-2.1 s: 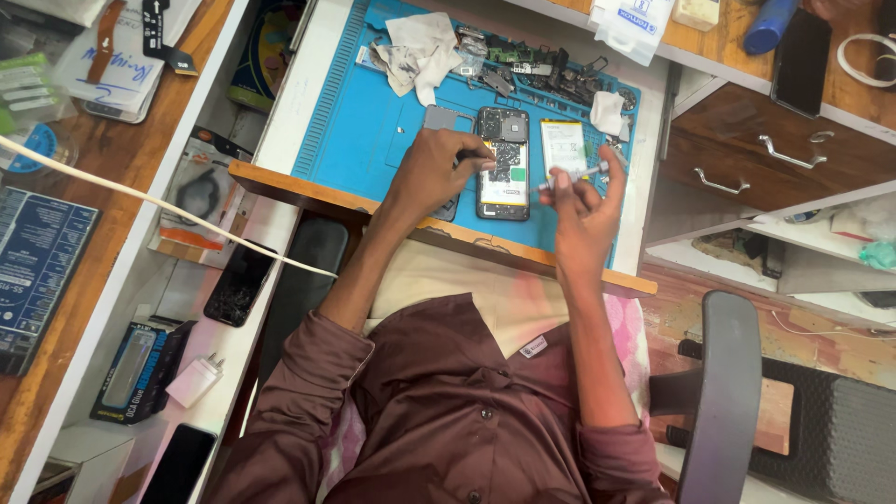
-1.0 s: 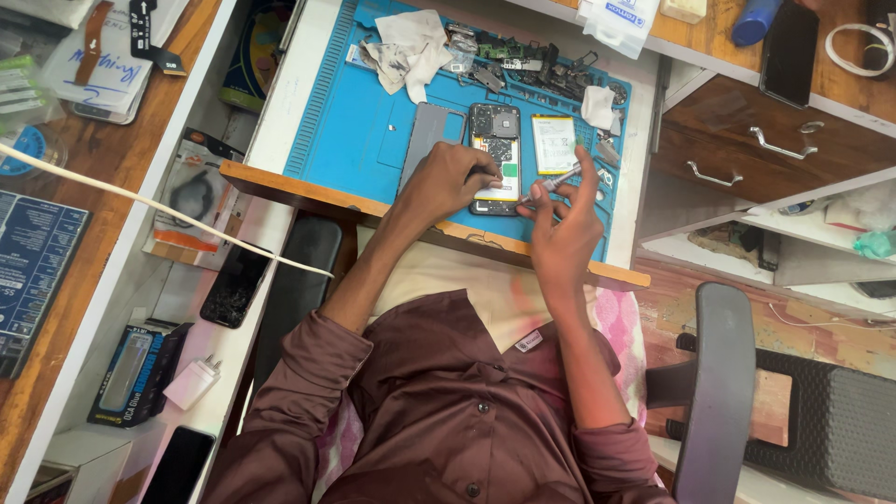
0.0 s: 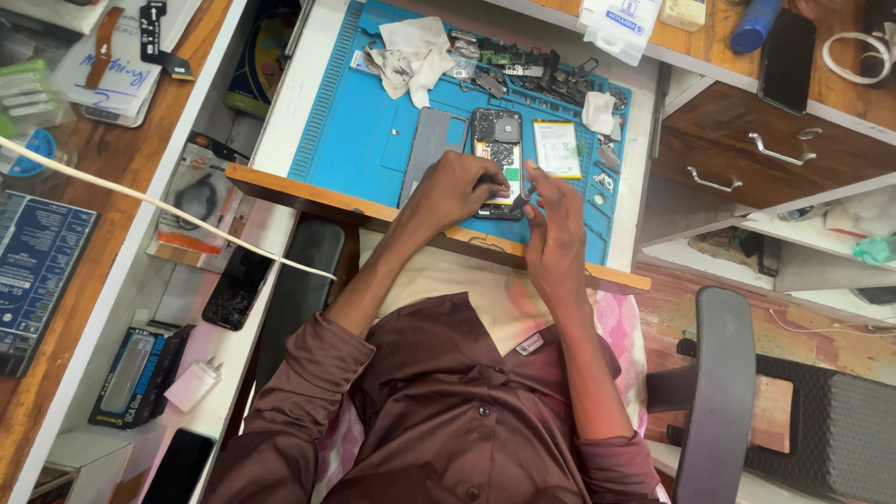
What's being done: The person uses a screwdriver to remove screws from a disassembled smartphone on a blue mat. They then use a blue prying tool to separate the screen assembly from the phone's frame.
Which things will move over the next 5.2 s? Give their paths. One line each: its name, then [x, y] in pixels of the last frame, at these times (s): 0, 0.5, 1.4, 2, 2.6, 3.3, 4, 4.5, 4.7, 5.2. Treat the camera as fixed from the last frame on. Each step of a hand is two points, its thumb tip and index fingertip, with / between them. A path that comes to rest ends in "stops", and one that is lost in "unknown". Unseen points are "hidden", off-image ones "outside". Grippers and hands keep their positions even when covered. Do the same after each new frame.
small silver screwdriver: [526, 199] [532, 193] [566, 171] [557, 183] [556, 184] [556, 184] [556, 184] [553, 183] [539, 189] [537, 192]
right hand: [537, 210]/[531, 167] [532, 202]/[547, 159] [558, 173]/[606, 143] [549, 193]/[583, 147] [550, 194]/[580, 147] [551, 195]/[584, 147] [550, 193]/[585, 145] [547, 191]/[578, 145] [542, 200]/[553, 153] [527, 201]/[550, 160]

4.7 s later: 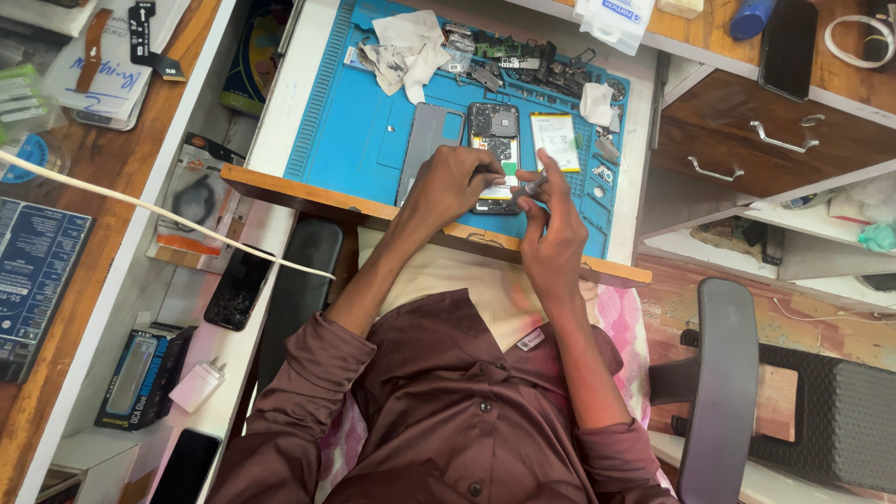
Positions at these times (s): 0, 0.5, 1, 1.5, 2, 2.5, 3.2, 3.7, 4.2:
small silver screwdriver: [531, 188] [529, 191] [522, 195] [521, 196] [551, 160] [542, 162] [529, 188] [519, 189] [505, 191]
left hand: [502, 178]/[499, 173] [497, 176]/[497, 169] [486, 151]/[484, 145] [493, 166]/[488, 159] [503, 186]/[497, 175] [502, 186]/[496, 175] [490, 170]/[483, 161] stops
right hand: [534, 199]/[544, 152] [520, 200]/[541, 158] [520, 205]/[535, 160] [521, 209]/[531, 161] [532, 170]/[591, 129] [528, 173]/[582, 131] [520, 200]/[561, 152] [511, 201]/[546, 152] [513, 202]/[514, 159]

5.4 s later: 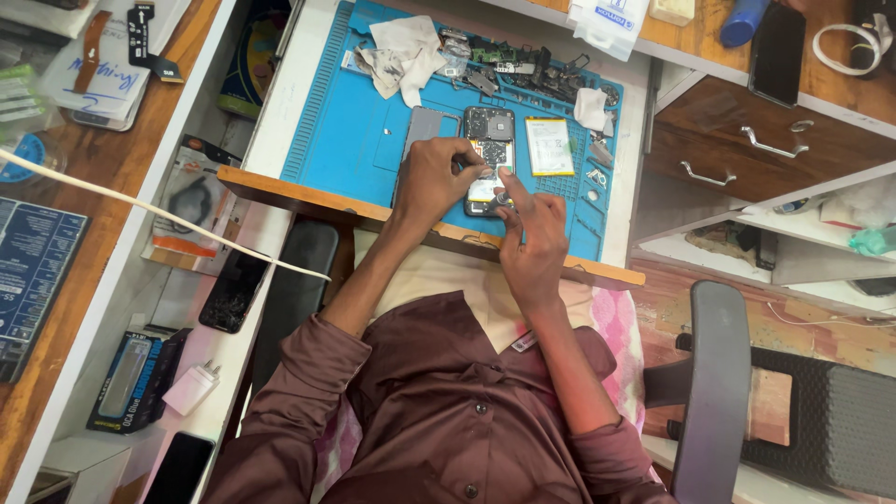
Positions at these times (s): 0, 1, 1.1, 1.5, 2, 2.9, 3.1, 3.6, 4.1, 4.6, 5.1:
small silver screwdriver: [501, 195] [542, 162] [540, 163] [540, 164] [504, 175] [496, 181] [497, 182] [492, 188] [481, 192] stops
left hand: [486, 169]/[480, 162] [497, 183]/[492, 171] [498, 183]/[492, 171] [496, 184]/[492, 172] [475, 156]/[465, 151] [475, 158]/[464, 154] [476, 157]/[464, 154] [474, 160]/[463, 158] [464, 147]/[451, 145] [455, 146]/[443, 141] [460, 192]/[465, 184]
right hand: [509, 208]/[505, 169] [526, 170]/[581, 134] [526, 171]/[582, 133] [524, 172]/[580, 135] [498, 186]/[530, 136] [498, 193]/[518, 139] [496, 194]/[515, 141] [495, 199]/[504, 148] [490, 203]/[480, 159] [493, 211]/[474, 170] [482, 209]/[482, 164]

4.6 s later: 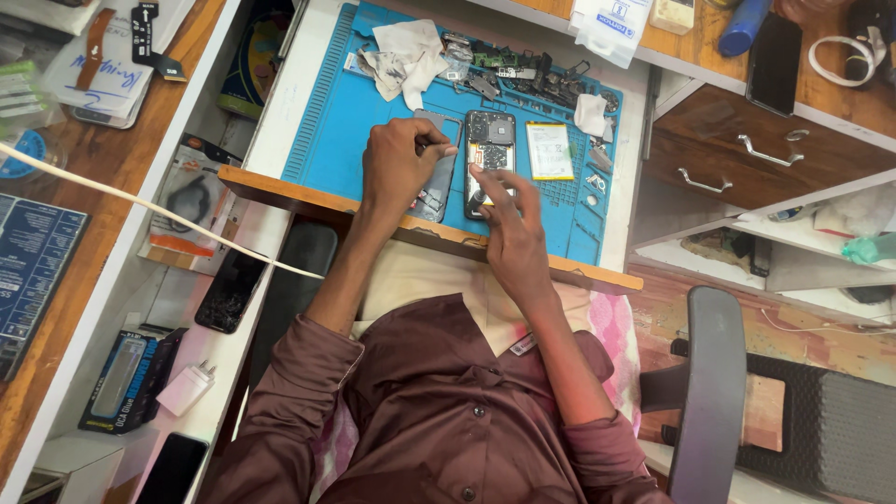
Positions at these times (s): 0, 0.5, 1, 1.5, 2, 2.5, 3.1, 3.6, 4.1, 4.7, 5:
small silver screwdriver: [486, 200] [484, 197] [505, 191] [517, 173] [512, 177] [521, 172] [514, 172] [511, 173] [500, 180] stops
grey phone back cover: [435, 185] [435, 185] [435, 185] [435, 185] [435, 185] [435, 185] [435, 185] [435, 185] [437, 158] [434, 125] [429, 110]
left hand: [457, 149]/[446, 143] [462, 195]/[466, 186] [469, 208]/[462, 196] [478, 211]/[467, 197] [477, 214]/[468, 192] [471, 198]/[468, 188] [471, 193]/[467, 187] [425, 151]/[389, 140] [438, 169]/[403, 169] [432, 138]/[416, 149] [428, 129]/[415, 140]
right hand: [494, 214]/[476, 173] [484, 212]/[485, 167] [493, 198]/[531, 150] [503, 184]/[550, 136] [495, 186]/[542, 142] [507, 177]/[547, 133] [499, 179]/[535, 134] [504, 181]/[531, 135] [497, 186]/[508, 143] [495, 186]/[517, 139] [503, 194]/[502, 143]

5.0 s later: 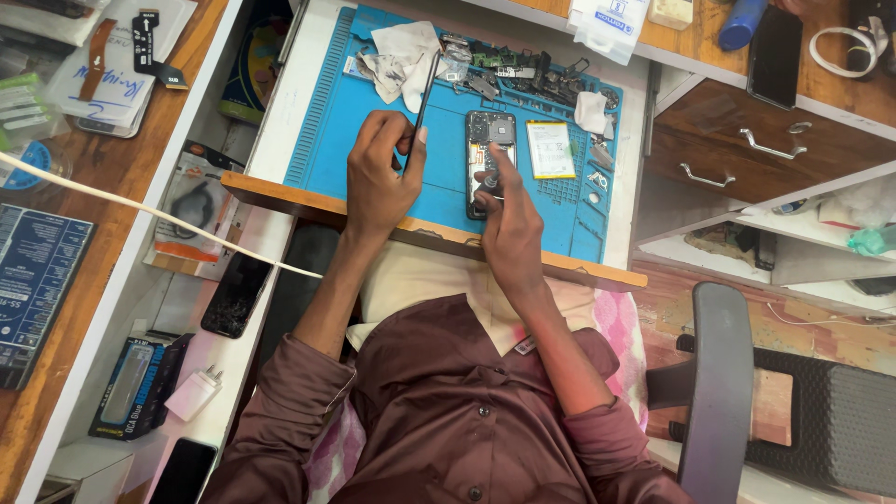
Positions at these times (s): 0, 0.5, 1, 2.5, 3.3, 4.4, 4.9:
small silver screwdriver: [491, 181] [483, 191] [480, 192] [531, 173] stops
grey phone back cover: [420, 115] [400, 122] [406, 128] [409, 129] [408, 120] [461, 154] [446, 158]
blue electric prying tool: [742, 22] [742, 22] [742, 22] [742, 22] [782, 20] [533, 299] [531, 299]
left hand: [422, 132]/[409, 143] [401, 121]/[413, 106] [367, 106]/[418, 91] [366, 113]/[407, 85] [364, 106]/[424, 90] [463, 155]/[481, 121] [468, 168]/[473, 125]
right hand: [498, 195]/[496, 145] [483, 200]/[483, 157] [489, 206]/[471, 161] [525, 163]/[544, 142] [814, 16]/[800, 23] [520, 277]/[505, 265] [521, 274]/[503, 261]

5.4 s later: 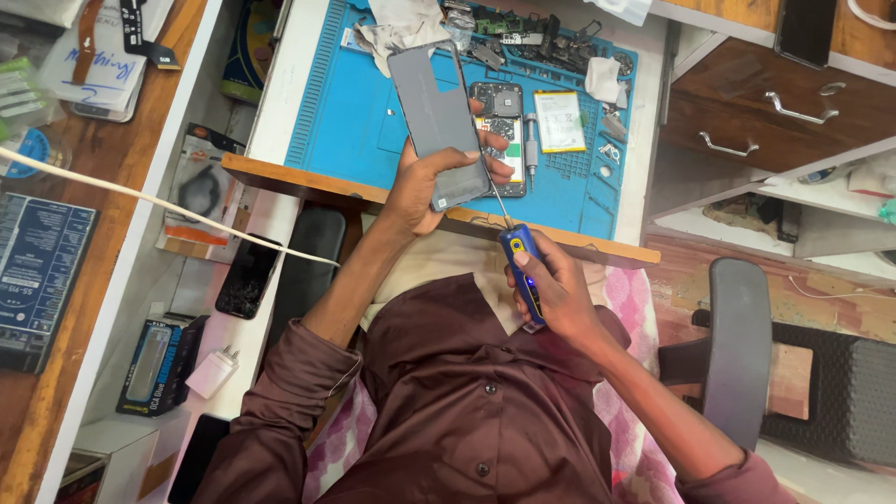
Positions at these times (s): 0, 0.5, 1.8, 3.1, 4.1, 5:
grey phone back cover: [438, 126] [458, 135] [478, 142] [505, 162] [534, 209] [487, 195]
blue electric prying tool: [526, 274] [535, 270] [549, 260] [562, 251] [594, 236] [562, 246]
left hand: [471, 153]/[478, 105] [482, 146]/[500, 121] [492, 142]/[522, 139] [518, 166]/[549, 151] [525, 189]/[556, 180] [500, 156]/[530, 119]
right hand: [520, 254]/[507, 239] [526, 249]/[513, 234] [536, 240]/[528, 222] [552, 230]/[544, 210] [552, 235]/[582, 198] [544, 244]/[542, 201]

